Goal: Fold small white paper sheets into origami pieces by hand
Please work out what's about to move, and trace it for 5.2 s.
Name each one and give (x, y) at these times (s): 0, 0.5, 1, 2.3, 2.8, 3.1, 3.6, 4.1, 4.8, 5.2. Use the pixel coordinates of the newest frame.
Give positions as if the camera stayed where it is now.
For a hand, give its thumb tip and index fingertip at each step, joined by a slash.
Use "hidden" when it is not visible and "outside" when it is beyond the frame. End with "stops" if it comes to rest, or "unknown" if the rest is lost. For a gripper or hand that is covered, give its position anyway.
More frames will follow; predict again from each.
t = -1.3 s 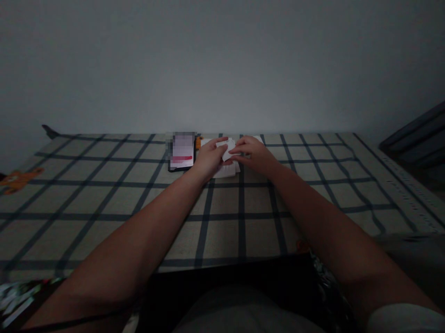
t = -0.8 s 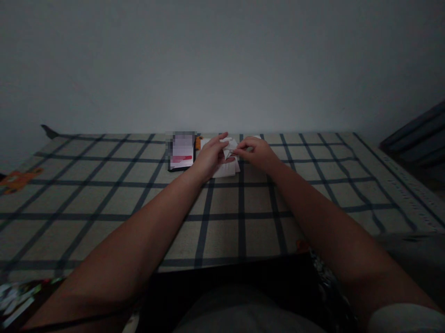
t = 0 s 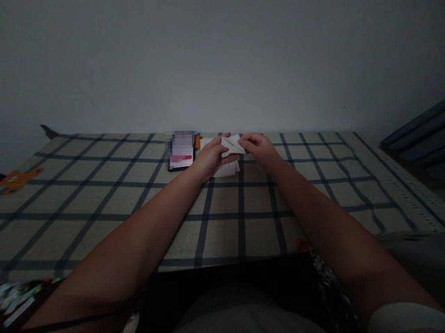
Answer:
left hand: (230, 150)/(232, 135) (234, 147)/(233, 141) (236, 150)/(232, 143) (240, 148)/(238, 149) (237, 144)/(232, 148) (236, 146)/(234, 148) (234, 146)/(233, 145) (231, 145)/(230, 144) (237, 146)/(235, 147) (238, 148)/(236, 150)
right hand: (237, 143)/(239, 147) (235, 149)/(234, 149) (238, 152)/(229, 143) (239, 148)/(234, 144) (238, 151)/(231, 140) (237, 152)/(231, 143) (234, 144)/(231, 140) (234, 144)/(229, 141) (232, 148)/(229, 141) (234, 143)/(229, 142)

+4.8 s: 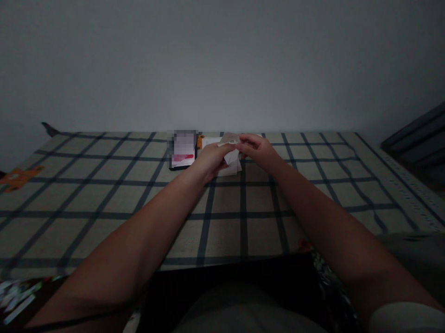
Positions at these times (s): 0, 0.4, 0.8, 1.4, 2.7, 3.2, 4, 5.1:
small white folded paper: (230, 143) (235, 145) (234, 145) (234, 147) (232, 147) (233, 148) (235, 147) (235, 155)
right hand: (234, 147)/(231, 140) (236, 142)/(231, 141) (235, 145)/(230, 140) (235, 145)/(230, 140) (237, 146)/(234, 142) (238, 146)/(241, 152) (238, 143)/(239, 146) (235, 146)/(236, 151)

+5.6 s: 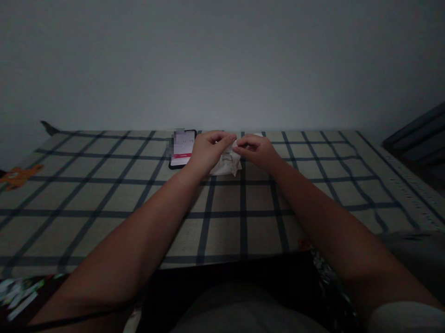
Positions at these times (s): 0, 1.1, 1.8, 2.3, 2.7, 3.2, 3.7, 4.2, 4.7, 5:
small white folded paper: (232, 154) (230, 145) (234, 146) (235, 141) (233, 146) (234, 146) (235, 146) (235, 146) (233, 144) (230, 140)
left hand: (238, 135)/(234, 141) (236, 145)/(230, 129) (237, 145)/(234, 141) (235, 140)/(225, 143) (235, 145)/(228, 139) (234, 146)/(229, 143) (236, 146)/(234, 144) (235, 148)/(234, 138) (237, 149)/(233, 137) (237, 145)/(231, 133)
right hand: (232, 150)/(233, 151) (236, 144)/(233, 143) (237, 142)/(240, 147) (238, 140)/(237, 143) (237, 143)/(234, 142) (236, 145)/(238, 147) (236, 146)/(242, 146) (236, 145)/(242, 146) (234, 145)/(239, 142) (233, 145)/(237, 140)

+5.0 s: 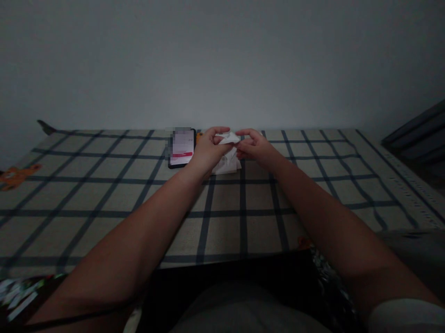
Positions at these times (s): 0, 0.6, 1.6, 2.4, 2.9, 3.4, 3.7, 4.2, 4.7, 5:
small white folded paper: (229, 139) (227, 135) (229, 140) (227, 142) (232, 149) (235, 151) (234, 151) (236, 153) (236, 154) (231, 147)
left hand: (236, 144)/(230, 131) (233, 140)/(226, 126) (233, 139)/(224, 124) (228, 136)/(219, 124) (234, 151)/(236, 145) (241, 149)/(237, 153) (241, 152)/(235, 156) (241, 151)/(233, 157) (241, 151)/(234, 158) (239, 144)/(234, 150)
right hand: (232, 143)/(236, 138) (229, 145)/(235, 153) (228, 148)/(234, 158) (227, 152)/(233, 162) (235, 141)/(241, 145) (237, 140)/(237, 147) (236, 142)/(236, 146) (237, 138)/(238, 143) (237, 137)/(242, 141) (236, 142)/(239, 147)

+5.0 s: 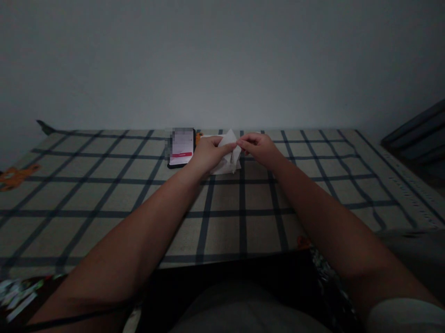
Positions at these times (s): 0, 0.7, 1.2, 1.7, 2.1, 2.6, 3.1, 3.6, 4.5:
small white folded paper: (230, 147) (228, 146) (229, 145) (230, 141) (228, 144) (228, 143) (239, 138) (238, 139) (238, 147)
left hand: (238, 144)/(233, 150) (234, 138)/(231, 143) (235, 137)/(232, 136) (233, 144)/(227, 127) (231, 146)/(226, 128) (234, 153)/(231, 131) (237, 141)/(233, 128) (232, 137)/(225, 127) (234, 140)/(238, 147)
right hand: (236, 143)/(238, 147) (235, 145)/(238, 150) (235, 143)/(236, 145) (234, 141)/(239, 142) (235, 144)/(237, 146) (231, 150)/(238, 150) (241, 137)/(245, 140) (233, 140)/(237, 127) (236, 140)/(239, 139)

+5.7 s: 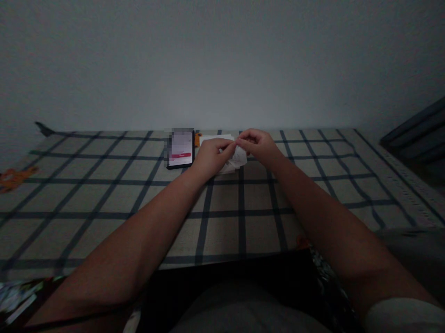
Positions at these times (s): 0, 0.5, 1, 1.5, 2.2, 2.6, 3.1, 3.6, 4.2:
small white folded paper: (238, 154) (238, 156) (237, 150) (238, 153) (236, 149) (235, 150) (234, 145) stops
left hand: (238, 144)/(237, 153) (239, 148)/(236, 153) (233, 143)/(235, 145) (234, 146)/(233, 149) (233, 140)/(232, 144) (234, 143)/(233, 146) (228, 136)/(228, 138) (226, 133)/(226, 134) (226, 133)/(226, 136)
right hand: (234, 141)/(238, 143) (234, 144)/(238, 146) (236, 143)/(240, 144) (234, 147)/(239, 146) (235, 144)/(242, 141) (234, 144)/(241, 144) (237, 134)/(241, 141) (238, 129)/(240, 141) (238, 126)/(236, 139)

